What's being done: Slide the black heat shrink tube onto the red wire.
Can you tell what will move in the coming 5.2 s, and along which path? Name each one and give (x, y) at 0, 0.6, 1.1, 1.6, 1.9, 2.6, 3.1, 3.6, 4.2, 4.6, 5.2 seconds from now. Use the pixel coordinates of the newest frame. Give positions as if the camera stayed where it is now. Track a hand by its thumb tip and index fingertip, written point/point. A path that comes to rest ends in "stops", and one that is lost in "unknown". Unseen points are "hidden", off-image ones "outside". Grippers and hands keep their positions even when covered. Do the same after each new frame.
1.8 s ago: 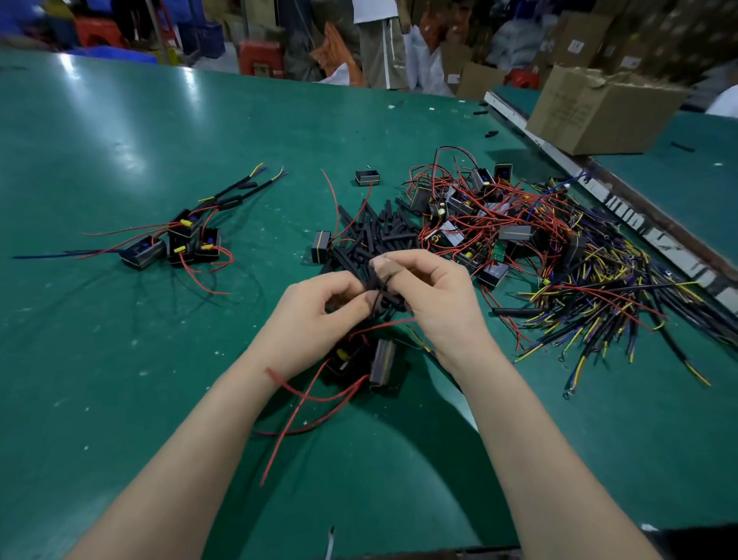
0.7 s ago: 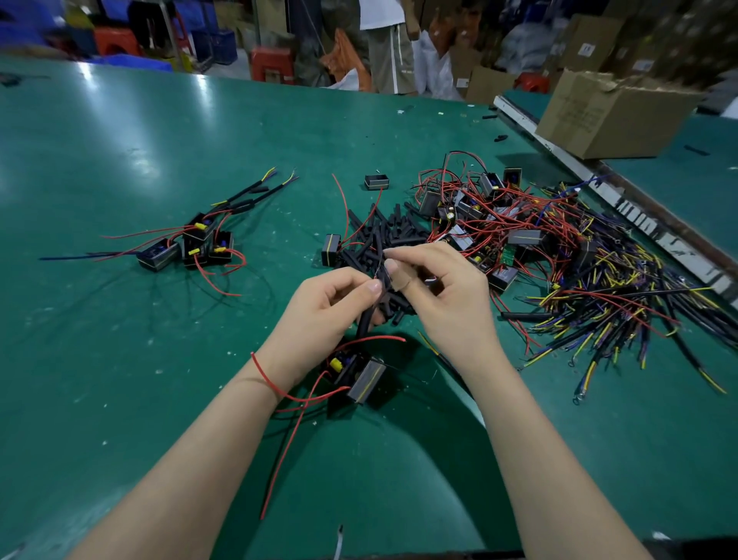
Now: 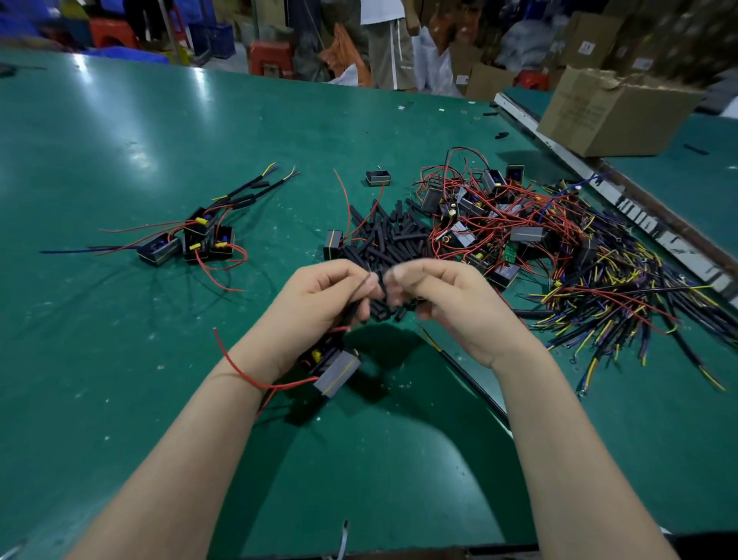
small black module with red wires: (337, 373) (342, 357) (346, 363) (349, 361) (347, 347) (357, 336) (339, 335) (356, 327) (395, 294) (415, 276) (429, 276)
small black module with red wires: (318, 356) (321, 354) (324, 354) (327, 353) (329, 353) (333, 340) (317, 329) (321, 346) (325, 345) (324, 324) (323, 292)
black heat shrink tube: (349, 313) hidden hidden hidden hidden (335, 291) (323, 279) (295, 257) (258, 245) (351, 302) (274, 249)
left hand: (372, 275)/(378, 297) (350, 268)/(356, 288) (369, 277)/(365, 291) (374, 276)/(372, 289) (345, 260)/(348, 278) (336, 251)/(340, 262) (314, 230)/(316, 246) (266, 213)/(271, 232) (224, 204)/(239, 209) (388, 310)/(388, 297) (306, 228)/(307, 229)
right hand: (391, 281)/(383, 283) (391, 286)/(393, 254) (414, 248)/(428, 214) (399, 261)/(399, 233) (424, 268)/(401, 266) (401, 255)/(378, 269) (337, 338)/(338, 310) (359, 323)/(338, 309) (393, 287)/(380, 273) (420, 267)/(409, 253) (433, 251)/(423, 250)

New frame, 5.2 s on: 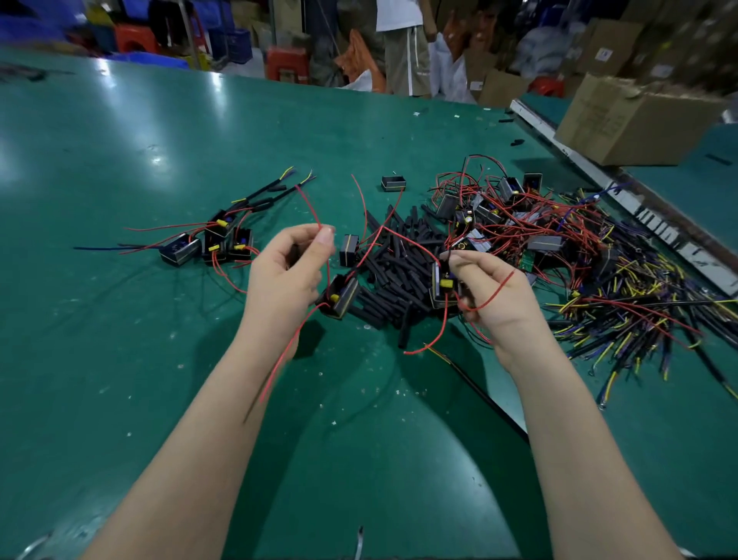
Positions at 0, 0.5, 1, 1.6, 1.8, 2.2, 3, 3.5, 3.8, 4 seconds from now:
small black module with red wires: (445, 283) (498, 269) (502, 263) (486, 270) (456, 282) (444, 295) (442, 291) (402, 327) (399, 333) (396, 339)
small black module with red wires: (340, 296) (348, 275) (351, 273) (346, 292) (328, 325) (317, 313) (357, 324) (365, 324) (363, 328) (363, 331)
black heat shrink tube: (294, 253) (275, 249) (273, 246) (277, 250) (282, 247) (254, 226) hidden hidden hidden hidden
left hand: (325, 232)/(327, 233) (301, 225)/(304, 221) (293, 221)/(298, 220) (300, 231)/(286, 218) (308, 254)/(298, 208) (298, 224)/(308, 209) (381, 292)/(385, 286) (385, 269)/(391, 263) (382, 269)/(392, 264) (381, 268)/(390, 269)
right hand: (450, 258)/(440, 256) (506, 239)/(511, 234) (517, 234)/(517, 233) (495, 246)/(489, 238) (462, 258)/(455, 248) (453, 267)/(440, 257) (439, 258)/(437, 258) (384, 293)/(386, 290) (381, 300)/(380, 301) (377, 301)/(378, 304)

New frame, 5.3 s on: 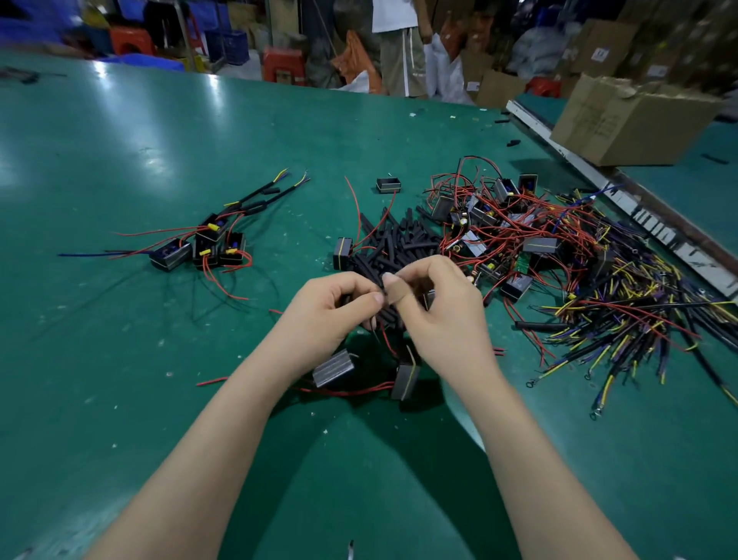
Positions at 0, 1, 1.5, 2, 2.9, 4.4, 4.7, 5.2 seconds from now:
small black module with red wires: (405, 380) (382, 381) (377, 382) (390, 388) (381, 387) (355, 392) (373, 392) (354, 388)
left hand: (380, 297)/(382, 313) (383, 299)/(392, 310) (387, 295)/(399, 309) (392, 303)/(397, 317) (395, 302)/(403, 317) (394, 312)/(395, 327) (385, 318)/(390, 330) (392, 308)/(401, 321)
right hand: (389, 277)/(395, 284) (388, 280)/(395, 291) (396, 282)/(387, 266) (401, 293)/(393, 317) (433, 255)/(429, 253) (384, 286)/(385, 306) (393, 300)/(408, 332) (395, 286)/(393, 280)

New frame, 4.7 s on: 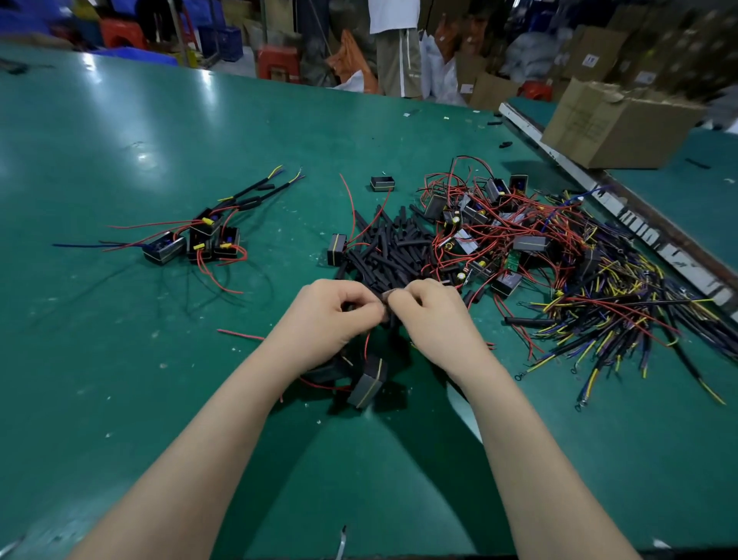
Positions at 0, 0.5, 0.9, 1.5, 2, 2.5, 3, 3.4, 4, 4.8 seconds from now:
small black module with red wires: (368, 382) (350, 377) (315, 407) (360, 367) (342, 369) (342, 373) (350, 380) (351, 379) (347, 371) (354, 368)
small black module with red wires: (329, 372) (327, 362) (344, 399) (332, 358) (327, 357) (321, 355) (328, 357) (333, 357) (335, 354) (337, 349)
black heat shrink tube: (335, 331) (337, 331) (317, 343) (345, 324) (333, 320) (334, 335) (339, 332) (347, 330) (335, 325) (337, 324)
left hand: (380, 310)/(386, 322) (388, 298)/(397, 312) (394, 320)/(394, 332) (377, 290)/(388, 299) (379, 284)/(386, 300) (387, 309)/(384, 314) (387, 293)/(390, 318) (392, 296)/(385, 313) (379, 278)/(388, 301) (383, 285)/(374, 303)
right hand: (388, 293)/(403, 323) (391, 277)/(389, 271) (394, 303)/(372, 306) (397, 261)/(400, 284) (388, 272)/(381, 262) (392, 290)/(389, 315) (399, 292)/(388, 282) (385, 271)/(382, 291) (389, 273)/(375, 267) (384, 266)/(387, 290)

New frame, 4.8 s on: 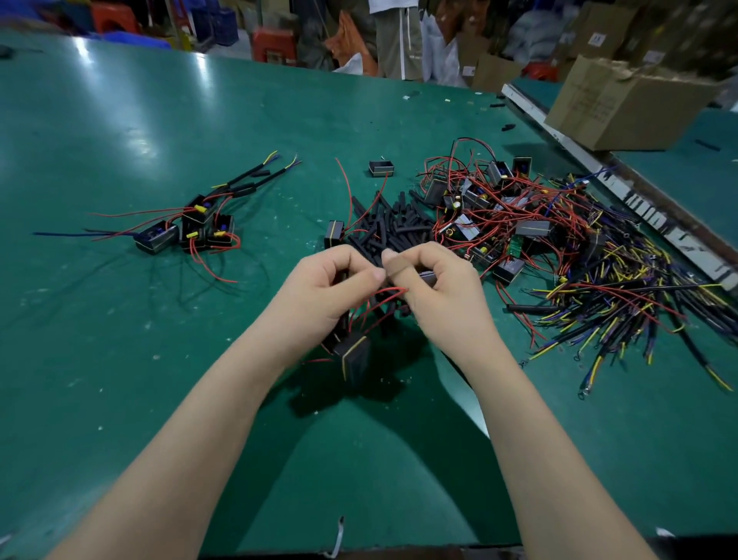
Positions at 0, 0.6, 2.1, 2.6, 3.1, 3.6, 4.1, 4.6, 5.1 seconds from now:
small black module with red wires: (353, 358) (342, 367) (343, 373) (334, 375) (347, 371) (336, 373) (371, 374) (372, 383) (370, 375)
small black module with red wires: (334, 339) hidden (326, 348) (363, 380) (366, 378) (368, 376) (352, 347) (349, 354) (354, 348)
black heat shrink tube: (333, 313) (334, 312) (335, 316) (337, 308) (343, 305) (336, 307) (362, 323) (365, 334) (364, 319)
left hand: (382, 273)/(372, 291) (386, 267)/(394, 289) (395, 291)/(383, 302) (391, 279)/(391, 296) (387, 275)/(392, 293) (392, 267)/(390, 281) (402, 282)/(398, 300) (397, 291)/(396, 307) (377, 271)/(385, 281)
right hand: (383, 253)/(386, 278) (393, 261)/(384, 263) (391, 275)/(392, 297) (398, 267)/(387, 272) (402, 243)/(398, 263) (395, 253)/(389, 252) (401, 263)/(395, 281) (388, 263)/(393, 279) (395, 265)/(396, 275)

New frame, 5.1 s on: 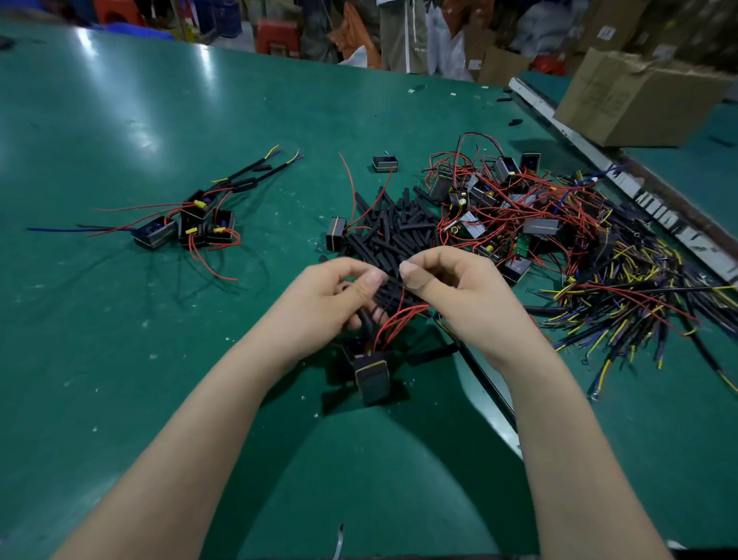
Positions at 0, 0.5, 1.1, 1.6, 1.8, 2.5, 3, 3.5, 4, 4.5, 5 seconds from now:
small black module with red wires: (371, 378) (351, 374) (351, 379) (351, 379) (348, 379) (339, 368) (340, 367) (340, 366) (343, 369) (352, 365) (355, 363)
small black module with red wires: (355, 350) (343, 344) (348, 348) (362, 344) (361, 346) (342, 341) (340, 339) (344, 341) (349, 344) (353, 339) (361, 338)
black heat shrink tube: (366, 320) (360, 264) (372, 262) (418, 247) (425, 239) (394, 247) (381, 250) (384, 248) (390, 254) (411, 250) (447, 237)
left hand: (380, 271)/(388, 281) (346, 238)/(364, 250) (381, 256)/(404, 240) (368, 250)/(395, 262) (358, 238)/(387, 285) (343, 240)/(340, 288) (337, 236)/(332, 276) (344, 238)/(335, 277) (356, 240)/(345, 285) (360, 249)/(374, 287) (386, 267)/(393, 286)
right hand: (398, 264)/(399, 276) (376, 261)/(382, 263) (373, 257)/(374, 260) (449, 222)/(436, 231) (455, 221)/(453, 223) (430, 238)/(430, 240) (422, 242)/(417, 241) (420, 231)/(414, 235) (414, 239)/(411, 242) (432, 235)/(431, 235) (476, 223)/(475, 222)

